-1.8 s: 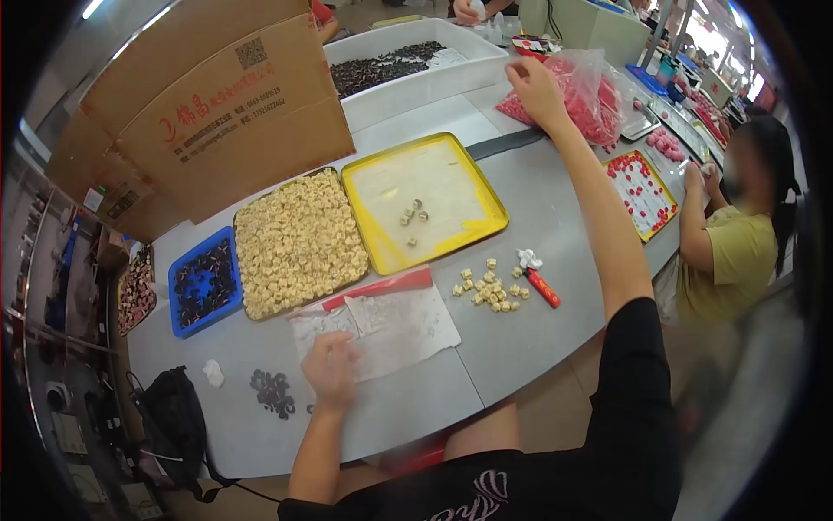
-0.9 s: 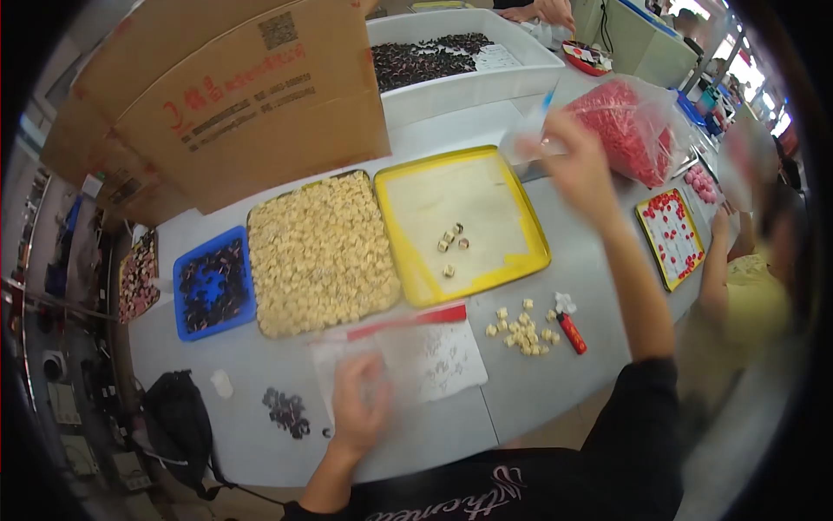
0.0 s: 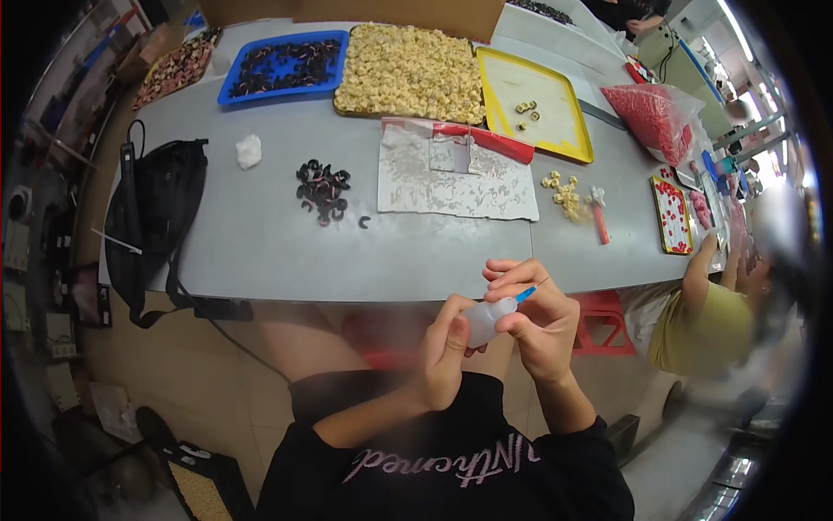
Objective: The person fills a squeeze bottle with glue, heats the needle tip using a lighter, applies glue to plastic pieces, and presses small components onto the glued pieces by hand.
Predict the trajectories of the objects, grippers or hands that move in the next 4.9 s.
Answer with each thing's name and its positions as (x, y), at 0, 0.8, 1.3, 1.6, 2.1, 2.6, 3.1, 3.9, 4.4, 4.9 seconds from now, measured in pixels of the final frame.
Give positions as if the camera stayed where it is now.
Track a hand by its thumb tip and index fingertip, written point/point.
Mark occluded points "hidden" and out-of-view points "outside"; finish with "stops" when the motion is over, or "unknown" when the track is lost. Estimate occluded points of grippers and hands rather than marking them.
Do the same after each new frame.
small translucent squeeze bottle: (479, 322) (431, 299) (401, 307) (385, 310) (372, 314) (367, 321) (383, 350) (397, 329) (418, 345) (324, 297)
bottle cap with blue needle tip: (515, 300) (502, 293) (488, 293) (481, 285) (469, 285) (466, 291) (476, 336) (480, 308) (501, 333) (477, 253)
left hand: (454, 313)/(484, 324) (438, 285)/(469, 316) (419, 286)/(452, 313) (408, 287)/(443, 308) (400, 286)/(434, 310) (399, 291)/(436, 312) (444, 305)/(465, 352) (427, 290)/(462, 323) (448, 302)/(466, 350) (346, 310)/(364, 291)
right hand: (494, 322)/(490, 298) (478, 333)/(472, 291) (462, 336)/(464, 294) (451, 321)/(455, 283) (445, 318)/(445, 287) (437, 333)/(440, 295) (462, 357)/(449, 335) (456, 342)/(456, 303) (489, 370)/(470, 335) (469, 262)/(468, 245)

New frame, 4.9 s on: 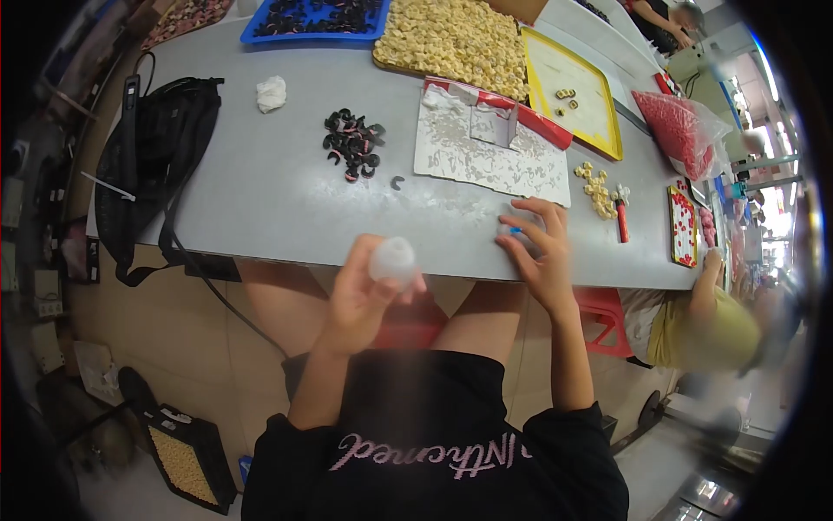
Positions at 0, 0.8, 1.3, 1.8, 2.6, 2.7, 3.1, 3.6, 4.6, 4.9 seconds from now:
small translucent squeeze bottle: (392, 263) (238, 180) (232, 178) (244, 193) (467, 314) (473, 312) (483, 316) (486, 321) (492, 321) (492, 319)
white glue bottle with pointed nozzle: hidden (208, 6) (249, 3) (199, 30) (549, 308) (551, 306) (555, 305) (549, 309) (536, 308) (533, 306)
left hand: (388, 280)/(402, 260) (249, 180)/(233, 171) (243, 174)/(223, 167) (255, 191)/(245, 179) (478, 330)/(477, 298) (483, 329)/(482, 296) (488, 333)/(489, 298) (486, 334)/(488, 302) (499, 341)/(497, 302) (498, 339)/(495, 300)
right hand: (505, 241)/(508, 222) (235, 5)/outside (235, 4)/outside (217, 4)/(217, 32) (537, 329)/(540, 295) (539, 328)/(541, 294) (542, 337)/(552, 292) (541, 346)/(558, 296) (533, 339)/(558, 300) (533, 338)/(559, 298)

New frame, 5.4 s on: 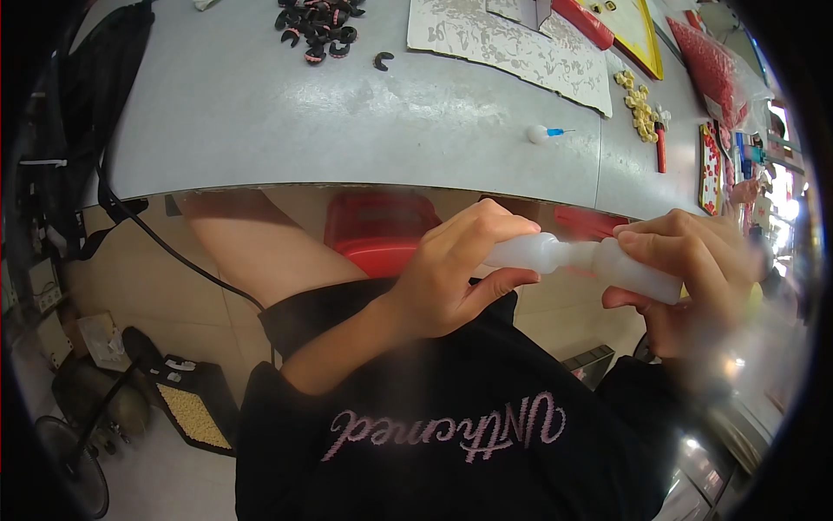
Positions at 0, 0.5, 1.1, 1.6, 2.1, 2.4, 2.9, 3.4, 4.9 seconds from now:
small translucent squeeze bottle: (527, 254) (527, 252) (526, 251) (524, 252) (522, 256) (522, 258) (523, 257) (526, 254) (219, 150)
white glue bottle with pointed nozzle: (630, 270) (629, 265) (629, 263) (630, 269) (632, 276) (636, 281) (648, 285) (658, 288) hidden
left hand: (528, 276)/(533, 229) (528, 275)/(534, 228) (539, 279)/(534, 227) (537, 281)/(534, 231) (535, 283)/(532, 234) (533, 287)/(532, 235) (527, 280)/(525, 235) (535, 284)/(530, 231) (240, 143)/(213, 125)
right hand: (594, 316)/(637, 242) (594, 311)/(635, 239) (597, 307)/(638, 238) (593, 316)/(638, 239) (589, 323)/(639, 246) (592, 331)/(642, 247) (604, 341)/(658, 250) (604, 344)/(667, 253) unknown

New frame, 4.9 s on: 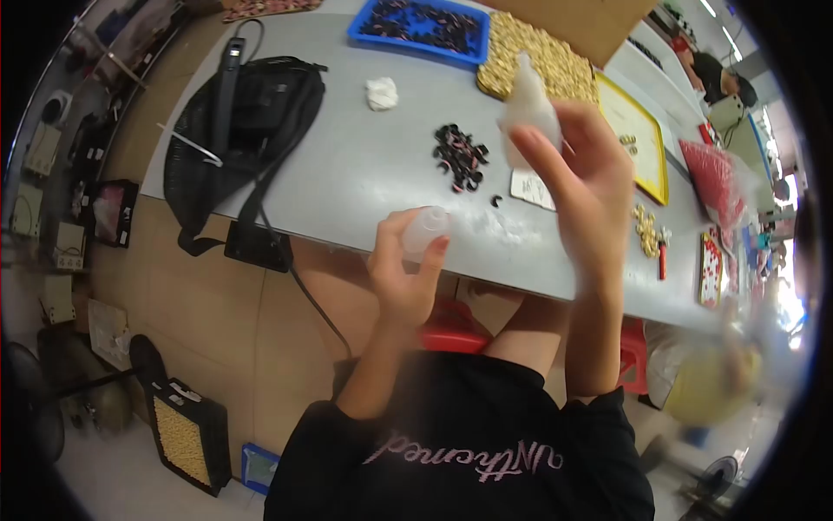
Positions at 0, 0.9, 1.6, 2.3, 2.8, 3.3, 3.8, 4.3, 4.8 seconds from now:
small translucent squeeze bottle: (423, 233) (380, 205) (383, 214) (557, 307) (552, 299) (552, 299) (554, 301) (566, 305) (574, 299)
bottle cap with blue needle tip: (581, 257) (581, 257) (581, 257) (598, 273) (585, 262) (592, 264) (593, 291) (609, 297) (616, 290)
white glue bottle with pointed nozzle: (530, 120) (347, 1) hidden hidden hidden hidden hidden hidden hidden
left hand: (440, 234)/(422, 217) (396, 206)/(367, 176) (398, 212)/(378, 198) (565, 316)/(563, 294) (561, 309)/(557, 287) (562, 311)/(558, 289) (564, 314)/(562, 288) (574, 322)/(575, 292) (585, 317)/(584, 287)
right hand: (519, 138)/(529, 117) (339, 9)/(358, 1) (630, 264)/(637, 246) (601, 279)/(604, 271) (583, 270)/(589, 257) (590, 268)/(593, 257) (584, 306)/(590, 282) (602, 310)/(602, 288) (603, 311)/(620, 274)

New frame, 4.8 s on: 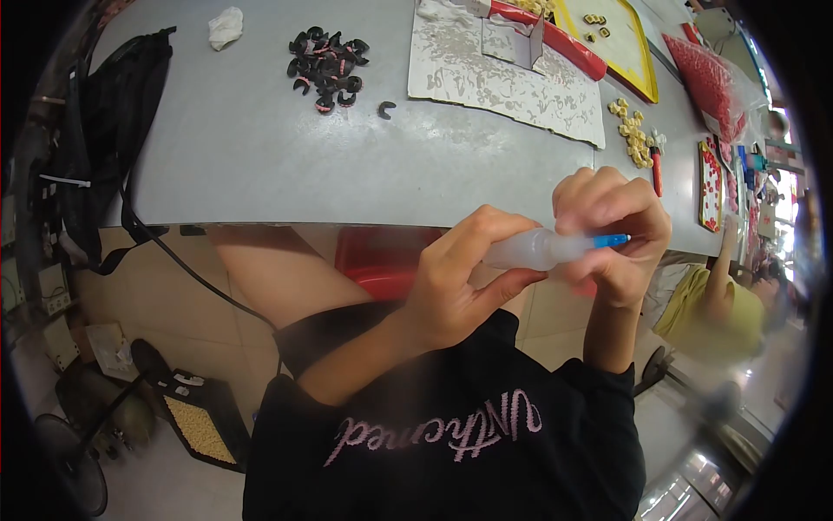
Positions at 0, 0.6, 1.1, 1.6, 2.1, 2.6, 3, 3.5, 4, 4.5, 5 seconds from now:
small translucent squeeze bottle: (518, 250) (538, 258) (550, 251) (553, 260) (559, 265) (564, 270) (562, 268) (563, 270) (561, 266) (566, 272) (577, 275)
bottle cap with blue needle tip: (588, 244) (612, 256) (627, 252) (624, 271) (631, 274) (632, 285) (630, 279) (630, 276) (625, 276) stops
left hand: (540, 278)/(534, 231) (545, 283)/(545, 236) (557, 275)/(555, 229) (556, 280)/(559, 237) (566, 296)/(570, 249) (568, 296)/(572, 249) (569, 296)/(570, 250) (574, 297)/(573, 255) (568, 294)/(571, 248) (572, 293)/(575, 249) (559, 277)/(570, 241)
right hand: (564, 281)/(595, 216) (594, 277)/(624, 197) (600, 269)/(647, 189) (594, 289)/(639, 220) (607, 316)/(636, 218) (609, 350)/(602, 243) (595, 348)/(597, 244) (613, 337)/(594, 238) (616, 315)/(594, 239) (608, 338)/(596, 249) (618, 331)/(595, 263)

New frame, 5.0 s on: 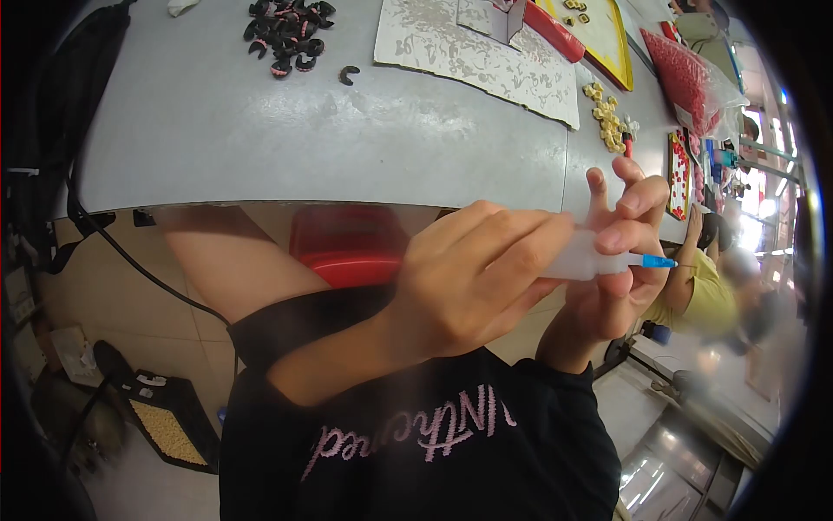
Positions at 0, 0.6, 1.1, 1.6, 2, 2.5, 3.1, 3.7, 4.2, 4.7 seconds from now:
small translucent squeeze bottle: (568, 255) (570, 254) (565, 265) (557, 241) (555, 236) (553, 235) (530, 220) (545, 188) (665, 157) (649, 194)
bottle cap with blue needle tip: (635, 260) (635, 262) (638, 277) (625, 241) (620, 236) (618, 233) (587, 202) (562, 140) (663, 118) (641, 154)
left hand: (542, 259)/(560, 218) (534, 244)/(560, 213) (552, 281)/(574, 235) (546, 255)/(558, 209) (532, 240)/(551, 198) (528, 234)/(547, 196) (534, 235)/(531, 178) (525, 236)/(508, 145) (431, 184)/(441, 161) (286, 136)/(293, 116)
right hand: (620, 316)/(587, 243) (622, 301)/(593, 233) (616, 343)/(585, 256) (605, 274)/(565, 221) (600, 258)/(565, 210) (599, 255)/(561, 208) (569, 235)/(556, 177) (543, 191)/(546, 165) (647, 158)/(645, 151) (620, 196)/(599, 178)

